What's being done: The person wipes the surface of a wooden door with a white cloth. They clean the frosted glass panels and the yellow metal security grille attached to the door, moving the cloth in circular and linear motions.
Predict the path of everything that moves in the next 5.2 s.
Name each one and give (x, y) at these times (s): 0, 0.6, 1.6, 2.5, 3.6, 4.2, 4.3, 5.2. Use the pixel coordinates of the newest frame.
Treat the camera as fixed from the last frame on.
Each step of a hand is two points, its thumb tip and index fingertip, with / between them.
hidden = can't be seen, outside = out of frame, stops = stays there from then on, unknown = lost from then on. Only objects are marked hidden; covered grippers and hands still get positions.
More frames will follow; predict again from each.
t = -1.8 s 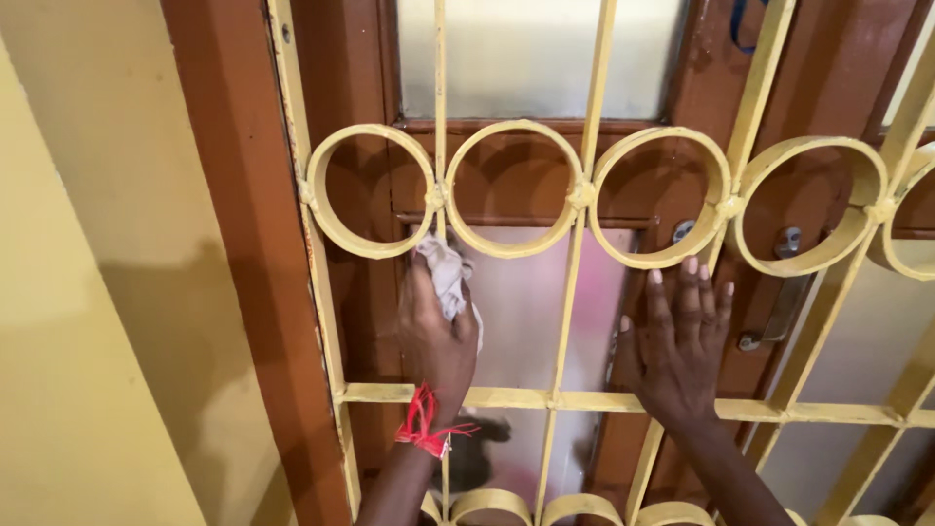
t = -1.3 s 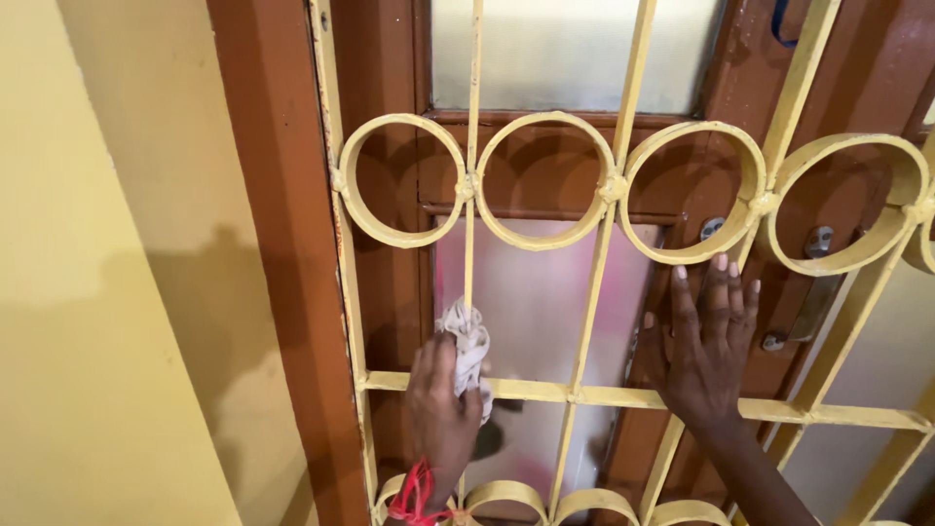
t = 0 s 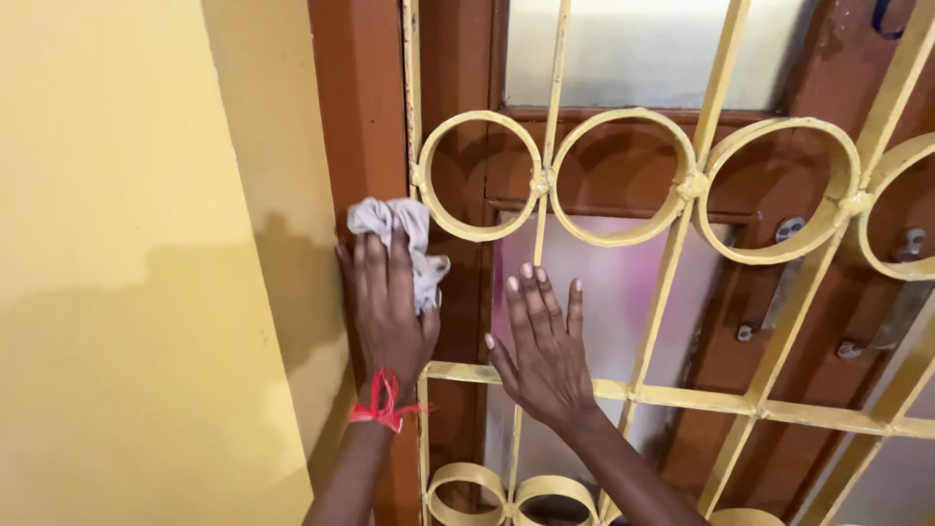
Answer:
white cloth: (403, 245) (395, 213) (429, 293) (527, 322) (621, 305) (763, 255) (746, 269) (846, 284)
left hand: (428, 296)/(394, 235) (421, 266)/(381, 193) (440, 339)/(430, 274) (530, 379)/(531, 304) (570, 321)/(579, 308) (641, 303)/(613, 256) (629, 285)/(612, 251) (741, 329)/(716, 278)
right hand: (490, 338)/(514, 279) (489, 336)/(510, 279) (496, 335)/(514, 279) (598, 375)/(628, 324) (613, 348)/(605, 302) (726, 306)/(732, 263) (718, 317)/(716, 275) (816, 336)/(820, 291)

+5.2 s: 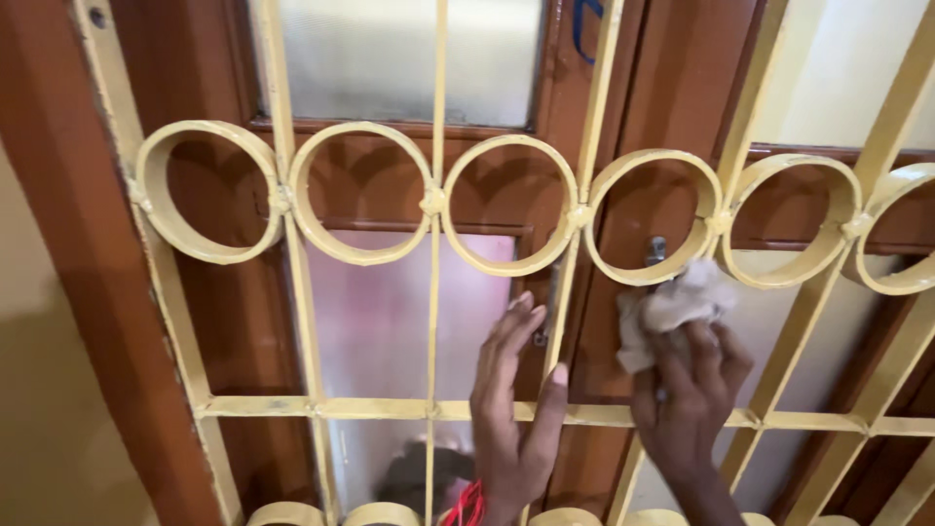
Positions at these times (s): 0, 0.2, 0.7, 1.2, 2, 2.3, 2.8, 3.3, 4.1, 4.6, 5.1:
white cloth: (676, 310) (650, 371) (678, 317) (838, 313) (854, 279) (821, 342) (861, 242) (863, 311) (801, 363) outside (923, 315)
left hand: (558, 371)/(535, 314) (556, 340)/(546, 304) (542, 330)/(549, 309) (599, 346)/(560, 300) (727, 301)/(746, 238) (732, 303)/(739, 244) (728, 292)/(739, 237) (729, 295)/(742, 237) (736, 306)/(755, 239) (773, 315)/(773, 242) (848, 340)/(859, 280)
right hand: (655, 365)/(653, 319) (642, 421)/(633, 382) (660, 360)/(659, 323) (806, 382)/(813, 328) (820, 317)/(854, 270) (804, 377)/(818, 335) (830, 300)/(836, 255) (844, 363)/(855, 313) (793, 408)/(795, 356) outside (899, 359)/(930, 313)

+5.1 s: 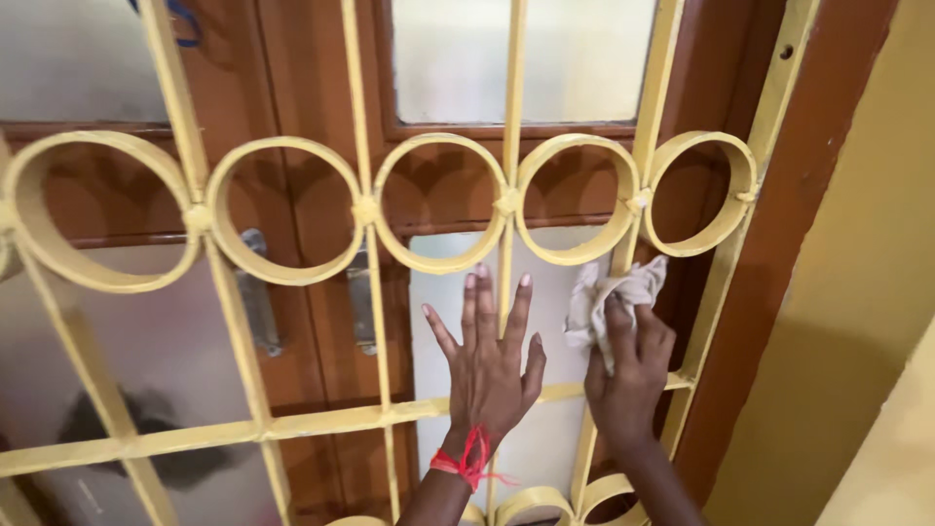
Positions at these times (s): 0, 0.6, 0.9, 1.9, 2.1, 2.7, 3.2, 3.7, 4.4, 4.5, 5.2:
white cloth: (612, 302) (764, 238) (744, 273) (746, 351) (768, 328) (735, 330) (633, 360) (615, 315) (598, 390) (599, 394) (649, 367)
left hand: (536, 338)/(526, 276) (544, 331)/(543, 280) (599, 341)/(602, 289) (640, 324)/(636, 262) (642, 323)/(637, 259) (643, 325)/(636, 263) (554, 326)/(530, 275) (516, 341)/(504, 275) (520, 347)/(508, 278) (522, 349)/(510, 281) (527, 351)/(513, 282)
right hand: (601, 349)/(611, 300) (732, 275)/(760, 238) (711, 330)/(725, 280) (725, 382)/(735, 347) (750, 359)/(783, 319) (729, 386)/(724, 332) (638, 401)/(641, 346) (615, 342)/(616, 299) (626, 418)/(610, 381) (633, 424)/(608, 387) (670, 384)/(659, 354)

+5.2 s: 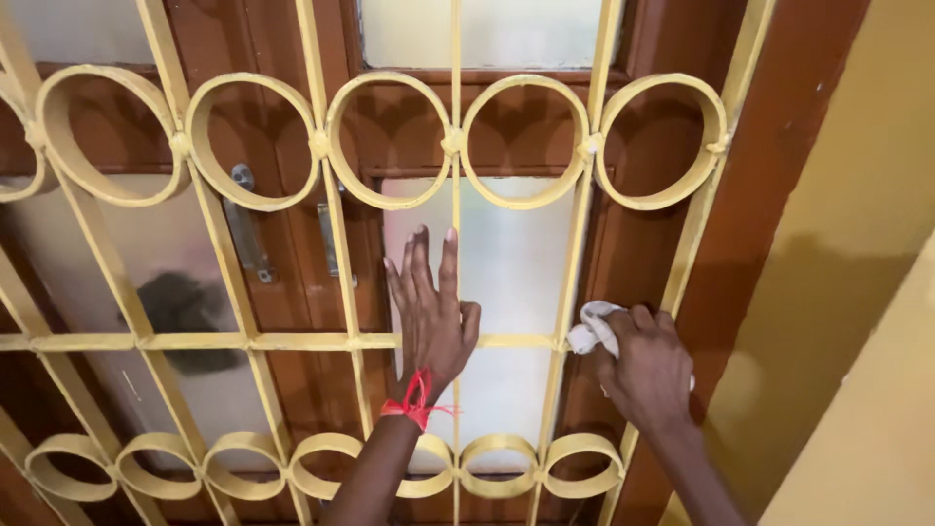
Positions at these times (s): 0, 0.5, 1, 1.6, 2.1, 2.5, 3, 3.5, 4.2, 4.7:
white cloth: (599, 332) (488, 333) (460, 354) (364, 335) (386, 335) (345, 359) (300, 218) (324, 313) (430, 238) (435, 336)
left hand: (469, 300)/(447, 231) (400, 304)/(385, 254) (353, 312)/(325, 252) (324, 333)/(322, 272) (317, 336)/(314, 275) (314, 340)/(300, 275) (259, 274)/(231, 201) (255, 270)/(228, 211) (256, 270)/(222, 210) (272, 272)/(224, 219)
right hand: (617, 349)/(611, 320) (503, 355)/(502, 317) (464, 372)/(465, 343) (353, 376)/(353, 335) (392, 370)/(389, 334) (356, 391)/(344, 347) (306, 265)/(289, 203) (331, 332)/(322, 294) (429, 281)/(427, 233) (436, 373)/(433, 328)

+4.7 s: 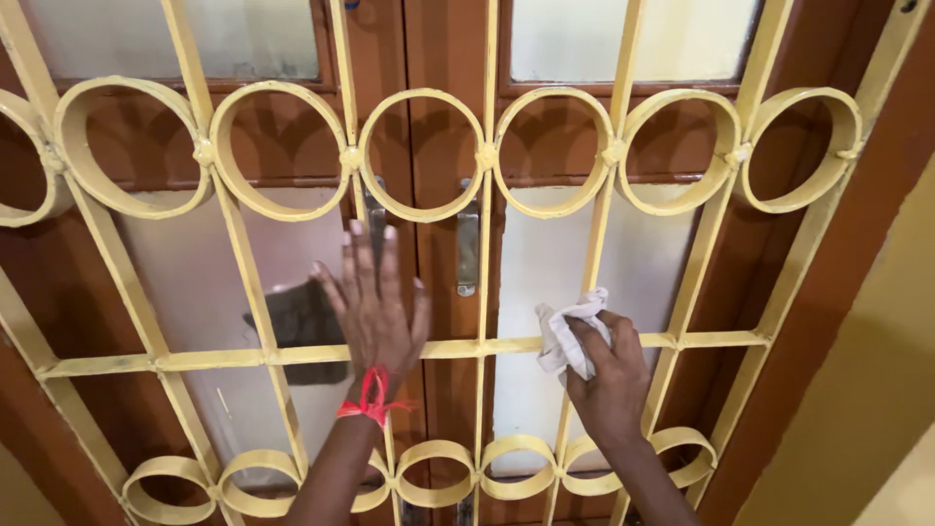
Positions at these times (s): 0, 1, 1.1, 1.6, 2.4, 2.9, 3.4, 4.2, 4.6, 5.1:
white cloth: (571, 332) (596, 196) (592, 200) (573, 327) (540, 120) (525, 192) (524, 195) (562, 110) (600, 134) (654, 199)
left hand: (418, 278)/(386, 229) (506, 240)/(505, 180) (508, 237)/(503, 179) (523, 248)/(502, 184) (470, 162)/(465, 85) (476, 153)/(465, 92) (466, 160)/(461, 93) (468, 163)/(465, 93) (464, 162)/(464, 93) (519, 160)/(501, 87)
right hand: (572, 367)/(573, 324) (596, 228)/(603, 182) (599, 229)/(605, 184) (573, 359)/(573, 313) (537, 180)/(522, 115) (525, 231)/(525, 177) (525, 212)/(520, 177) (515, 161)/(511, 107) (583, 170)/(610, 108) (632, 249)/(661, 184)

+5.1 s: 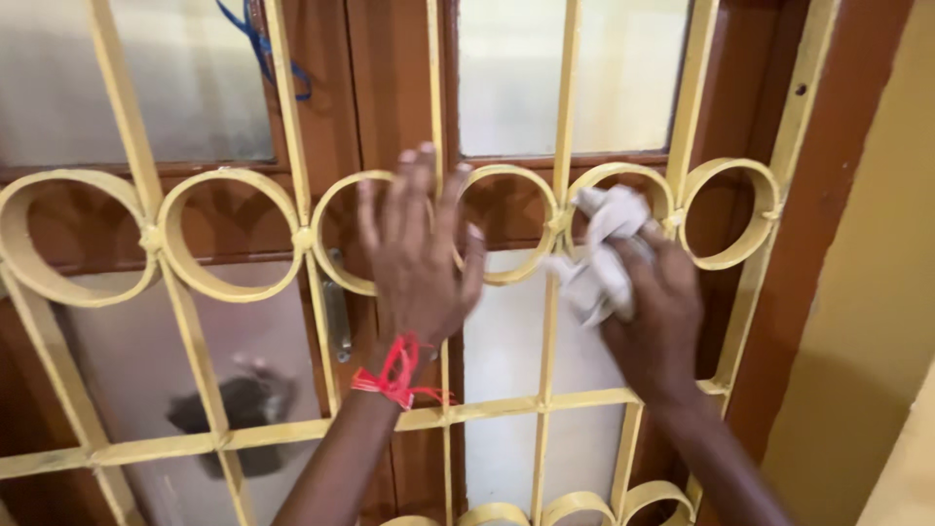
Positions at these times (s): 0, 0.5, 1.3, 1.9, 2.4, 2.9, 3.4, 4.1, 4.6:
white cloth: (603, 251) (604, 180) (601, 210) (605, 266) (746, 225) (738, 177) (706, 248) (771, 210) (710, 162)
left hand: (474, 220)/(454, 156) (574, 241)/(534, 152) (530, 211)/(532, 156) (526, 215)/(526, 159) (551, 215)/(537, 155) (653, 252)/(639, 160) (659, 243)/(642, 160) (663, 226)/(638, 153) (662, 221)/(623, 153)
right hand: (588, 299)/(608, 237) (610, 203)/(605, 163) (584, 232)/(595, 198) (607, 313)/(597, 264) (721, 253)/(749, 214) (720, 208)/(739, 166) (713, 279)/(703, 245) (754, 246)/(769, 207) (679, 226)/(674, 174)

